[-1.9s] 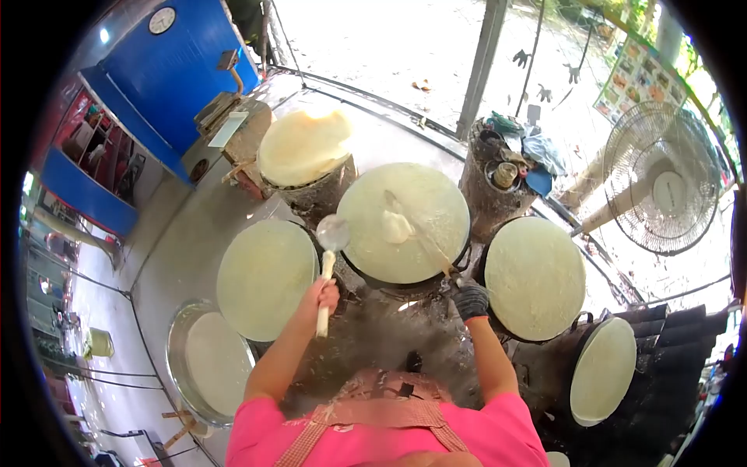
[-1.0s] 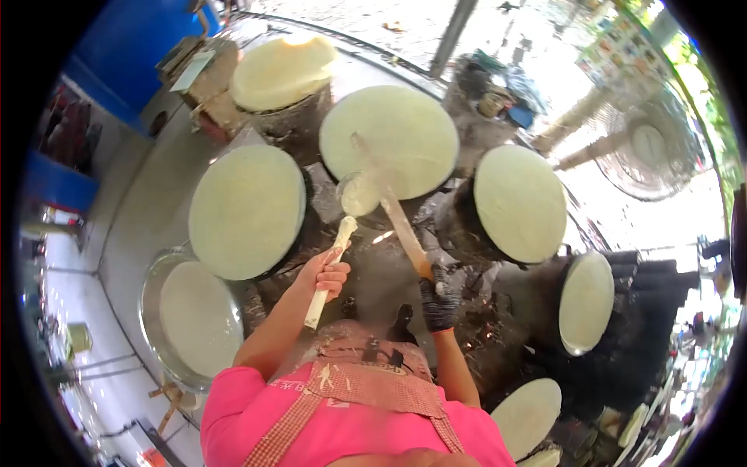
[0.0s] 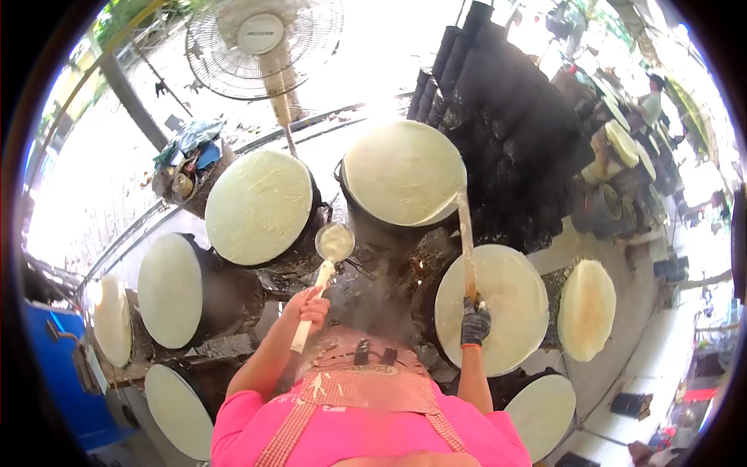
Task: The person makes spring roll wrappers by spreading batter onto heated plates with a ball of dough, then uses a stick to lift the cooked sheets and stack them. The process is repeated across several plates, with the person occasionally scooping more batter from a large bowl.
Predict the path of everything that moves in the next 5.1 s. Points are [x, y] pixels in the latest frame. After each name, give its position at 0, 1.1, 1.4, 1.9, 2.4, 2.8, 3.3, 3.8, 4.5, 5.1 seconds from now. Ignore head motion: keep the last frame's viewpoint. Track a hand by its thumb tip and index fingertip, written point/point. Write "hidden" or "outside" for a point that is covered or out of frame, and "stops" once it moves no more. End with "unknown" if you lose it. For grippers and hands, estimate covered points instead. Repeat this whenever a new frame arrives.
metal ladle with batter-coated handle: [323, 278] [308, 296] [314, 281] [396, 327] [418, 357] [368, 373] [359, 395] [344, 410] [294, 372] [369, 387]
long wooden spreading stick: [467, 248] [358, 190] [518, 88] [649, 340] [615, 342] [532, 384] [471, 419] [564, 307] [608, 230] [680, 263]
thin round spring roll wrapper: [404, 173] [400, 165] [450, 106] [618, 269] [608, 316] [595, 335] stops
thin round spring roll wrapper: [495, 309] [495, 309] [495, 309] [495, 309] [495, 309] [495, 309] [495, 309] [495, 309] [513, 286] [631, 310]
left hand: [317, 287]/[328, 285] [305, 305]/[303, 310] [307, 287]/[299, 293] [383, 333]/[374, 343] [404, 369]/[400, 380] [356, 377]/[365, 381] [352, 398]/[361, 400] [337, 417]/[348, 418] [291, 375]/[286, 384] [362, 392]/[363, 399]
right hand: [468, 300]/[477, 297] [415, 192]/[417, 190] [505, 120]/[505, 123] [621, 320]/[616, 319] [589, 352]/[585, 358] [509, 422]/[509, 427] [465, 458]/[475, 455] [535, 342]/[538, 346] [565, 305]/[567, 306] [675, 302]/[675, 306]

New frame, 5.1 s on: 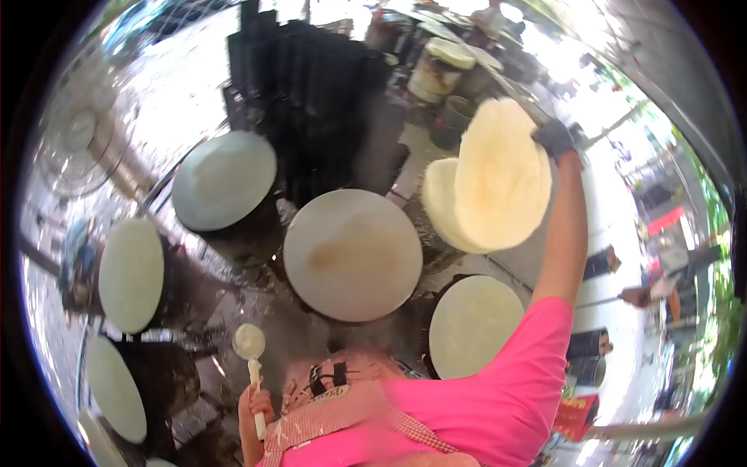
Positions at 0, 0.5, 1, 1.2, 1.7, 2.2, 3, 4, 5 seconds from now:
metal ladle with batter-coated handle: [254, 375] [262, 365] [231, 412] [236, 447] outside outside hidden [172, 189] [155, 216]
long wooden spreading stick: [514, 93] [408, 195] [284, 292] [241, 335] outside outside outside [255, 180] [244, 160]
thin round spring roll wrapper: [502, 175] [465, 204] stops
left hand: [253, 383]/[254, 388] [259, 375]/[266, 377] [235, 422]/[239, 415] [244, 452]/[244, 448] outside outside unknown
right hand: [534, 132]/[539, 137] [450, 219]/[451, 217] [327, 332]/[333, 333] [288, 353]/[302, 352] outside/[230, 458] outside outside [288, 229]/[295, 218] [241, 181]/[247, 190]

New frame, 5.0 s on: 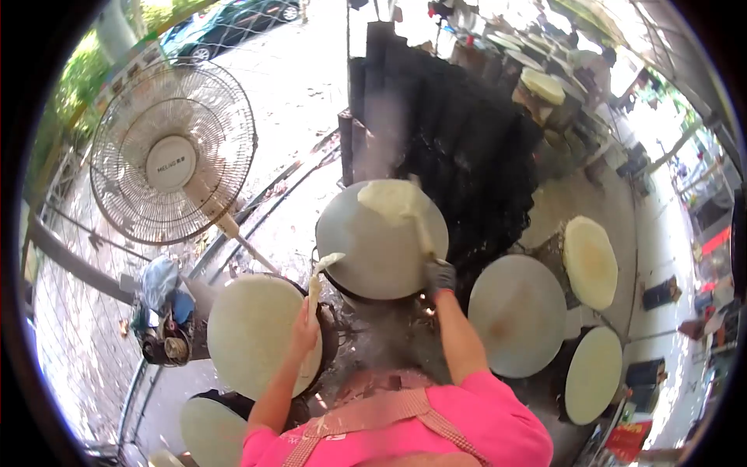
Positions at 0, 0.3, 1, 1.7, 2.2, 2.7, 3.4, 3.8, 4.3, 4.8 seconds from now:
metal ladle with batter-coated handle: [315, 286] [310, 295] [317, 305] [311, 338] [306, 356] [309, 369] [280, 400] [289, 423] [310, 408] [329, 385]
long wooden spreading stick: [423, 224] [433, 222] [429, 216] [398, 216] [373, 210] [371, 227] [358, 312] [368, 312] [427, 280] [430, 211]
left hand: [314, 322]/[308, 297] [308, 326]/[302, 301] [325, 332]/[308, 309] [333, 366]/[311, 347] [331, 382]/[307, 367] [336, 394]/[311, 379] [295, 433]/[280, 408] [296, 451]/[291, 427] [315, 436]/[320, 413] [328, 415]/[330, 394]
right hand: [423, 249]/[424, 256] [428, 259]/[423, 258] [436, 238]/[433, 239] [427, 223]/[419, 221] [414, 221]/[410, 221] [423, 234]/[415, 232] [392, 349]/[395, 342] [399, 337]/[405, 338] [439, 318]/[440, 319] [445, 243]/[447, 247]

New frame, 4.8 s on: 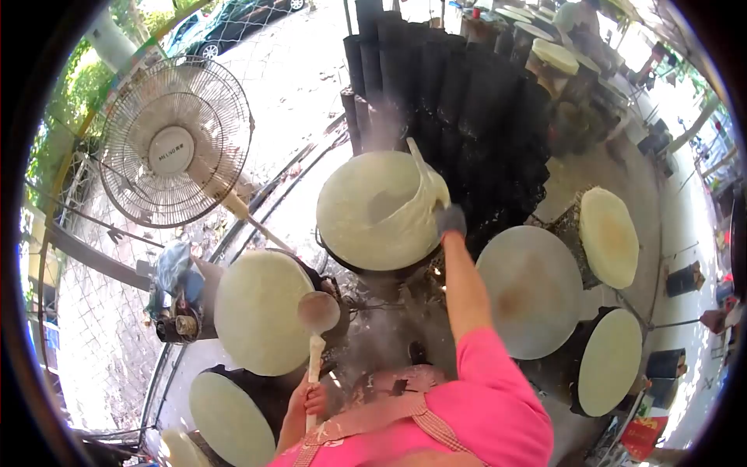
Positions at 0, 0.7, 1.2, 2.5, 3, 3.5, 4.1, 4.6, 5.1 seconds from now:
metal ladle with batter-coated handle: [315, 356] [296, 360] [304, 289] [352, 457] outside outside hidden hidden outside
long wooden spreading stick: [425, 177] [397, 236] [429, 209] [418, 241] outside outside hidden outside [497, 449]
left hand: [312, 386]/[317, 366] [293, 381]/[292, 390] [301, 296]/[300, 307] [354, 459]/[357, 459] outside outside unknown
right hand: [442, 210]/[446, 215] [420, 265]/[420, 268] [448, 254]/[453, 257] [451, 276]/[457, 269] outside outside unknown

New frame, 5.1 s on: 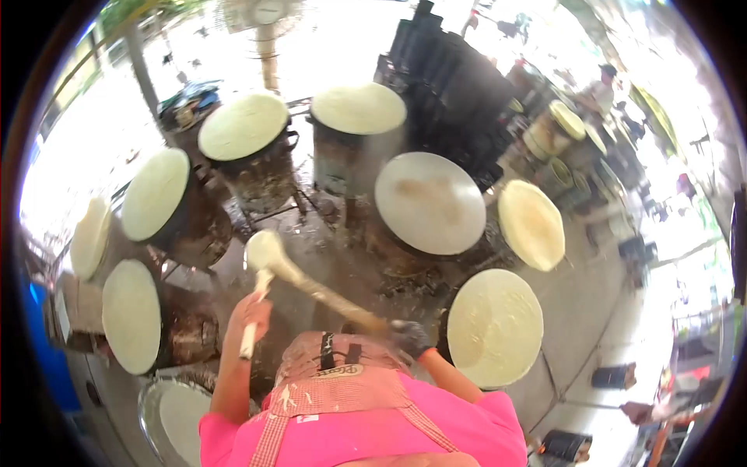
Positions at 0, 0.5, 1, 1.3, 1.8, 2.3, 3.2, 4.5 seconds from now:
metal ladle with batter-coated handle: [259, 290] [445, 190] [447, 135] [373, 177] [348, 187] [351, 189] [320, 208] [273, 225]
long wooden spreading stick: [336, 302] [470, 232] [475, 220] [471, 199] [436, 204] [448, 200] [449, 174] [453, 283]
left hand: [255, 295]/[257, 298] [440, 199]/[444, 185] [433, 154]/[441, 132] [357, 189]/[372, 172] [328, 200]/[340, 182] [336, 206]/[342, 186] [315, 236]/[312, 215] [266, 243]/[268, 224]
right hand: [385, 334]/[387, 333] [465, 277]/[468, 277] [462, 243]/[459, 252] [463, 228]/[462, 233] [431, 233]/[433, 234] [460, 230]/[457, 232] [468, 214]/[465, 212] [475, 330]/[472, 328]

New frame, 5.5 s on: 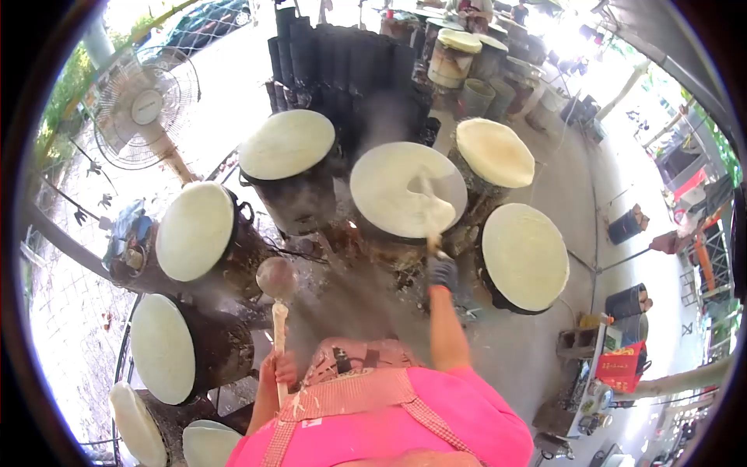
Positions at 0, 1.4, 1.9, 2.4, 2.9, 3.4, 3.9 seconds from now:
metal ladle with batter-coated handle: [279, 325] [334, 302] [317, 289] [351, 216] [348, 230] [282, 285] [307, 436]
long wooden spreading stick: [431, 214] [417, 194] [468, 180] [440, 210] [416, 229] [341, 211] [226, 346]
left hand: [278, 353]/[288, 333] [333, 320]/[334, 309] [312, 303]/[308, 310] [349, 221]/[350, 228] [356, 241]/[355, 239] [288, 290]/[289, 286] [312, 433]/[313, 432]
right hand: [427, 263]/[431, 265] [450, 225]/[448, 224] [468, 217]/[466, 219] [463, 239]/[470, 242] [433, 270]/[441, 272] [382, 247]/[389, 244] [265, 320]/[266, 316]

